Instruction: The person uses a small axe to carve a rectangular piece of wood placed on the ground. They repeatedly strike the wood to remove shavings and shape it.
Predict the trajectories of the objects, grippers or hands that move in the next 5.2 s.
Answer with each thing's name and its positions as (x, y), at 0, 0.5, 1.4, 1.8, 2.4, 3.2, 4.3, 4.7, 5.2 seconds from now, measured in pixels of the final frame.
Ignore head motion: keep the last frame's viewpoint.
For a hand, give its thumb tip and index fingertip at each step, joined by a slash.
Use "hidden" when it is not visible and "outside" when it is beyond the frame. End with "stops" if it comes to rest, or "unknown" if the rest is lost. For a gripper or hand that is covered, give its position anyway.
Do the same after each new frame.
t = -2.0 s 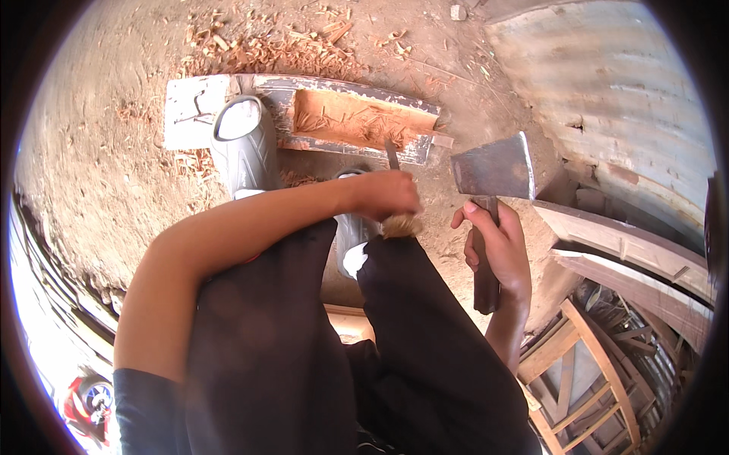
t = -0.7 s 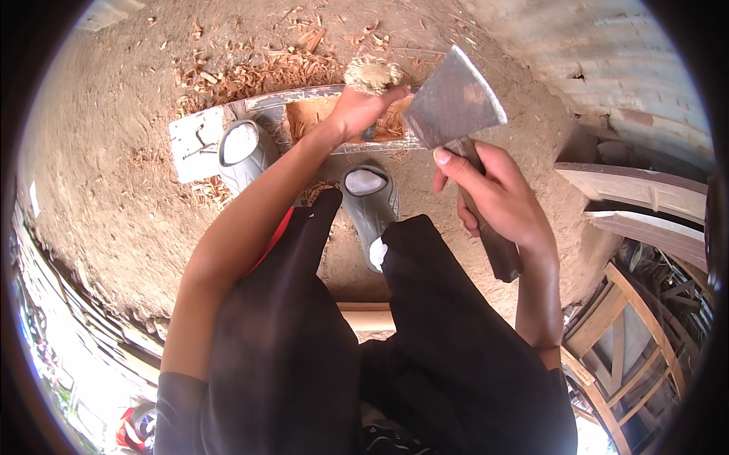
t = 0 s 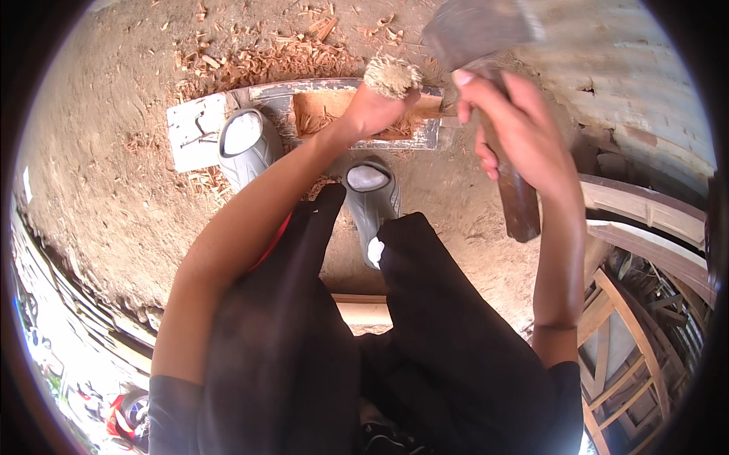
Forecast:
small axe with dark handle: (492, 91) (461, 92) (503, 73) (454, 77) (496, 74) (502, 134) (460, 159) (481, 176) (475, 171)
chisel with frayed wooden handle: (385, 97) (394, 92) (395, 88) (390, 87) (398, 93) (396, 107) (367, 162) (361, 99) (379, 101)
left hand: (421, 96)/(421, 77) (438, 96)/(440, 69) (429, 82)/(430, 60) (427, 81)/(430, 58) (429, 94)/(429, 75) (435, 109)/(434, 84) (397, 177)/(402, 165) (393, 108)/(393, 99) (415, 102)/(403, 90)
right hand: (460, 76)/(464, 108) (435, 93)/(446, 125) (471, 46)/(473, 95) (429, 57)/(444, 91) (468, 65)/(472, 99) (462, 134)/(461, 160) (440, 174)/(445, 198) (461, 179)/(461, 204) (459, 178)/(461, 204)

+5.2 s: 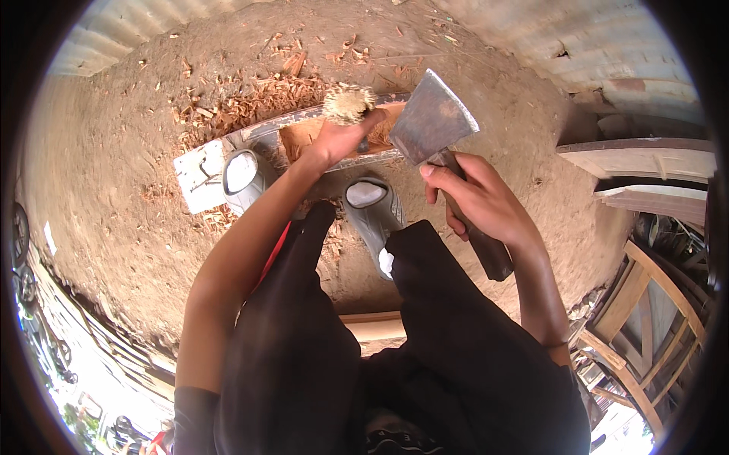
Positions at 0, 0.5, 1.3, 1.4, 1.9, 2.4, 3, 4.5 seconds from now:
small axe with dark handle: (444, 159) (453, 71) (426, 139) (433, 147) (445, 138) (432, 118) (403, 88) (433, 120)
chisel with frayed wooden handle: (354, 118) (361, 111) (373, 185) (376, 185) (355, 114) (360, 105) (360, 108) (369, 104)
left hand: (385, 111)/(376, 104) (393, 104)/(385, 88) (390, 198)/(394, 182) (392, 201)/(395, 185) (385, 106)/(380, 96) (387, 100)/(382, 101) (398, 101)/(395, 82) (395, 91)/(392, 100)
right hand: (427, 170)/(440, 196) (405, 78)/(421, 117) (407, 152)/(426, 176) (416, 156)/(433, 180) (425, 145)/(438, 172) (407, 124)/(429, 158) (382, 100)/(407, 126) (410, 126)/(424, 152)

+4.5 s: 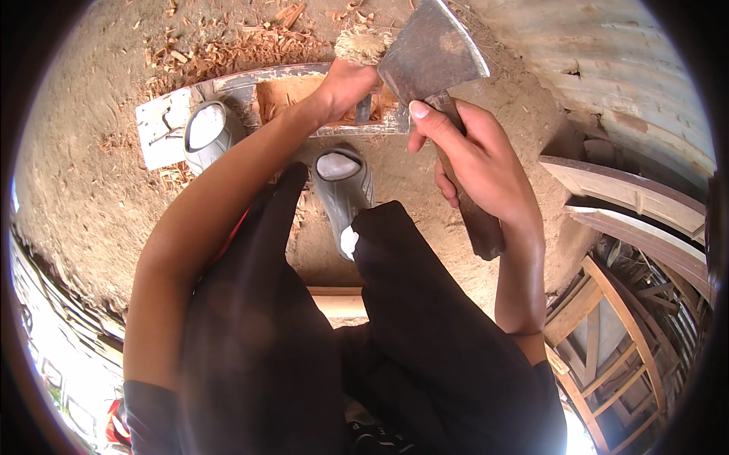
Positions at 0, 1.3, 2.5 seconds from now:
small axe with dark handle: (444, 108) (452, 110) (457, 160)
chisel with frayed wooden handle: (364, 72) (377, 84) (369, 74)
left hand: (399, 64)/(390, 73) (411, 94)/(411, 68) (406, 70)/(390, 82)
right hand: (419, 109)/(424, 139) (428, 108)/(436, 143) (438, 164)/(445, 196)

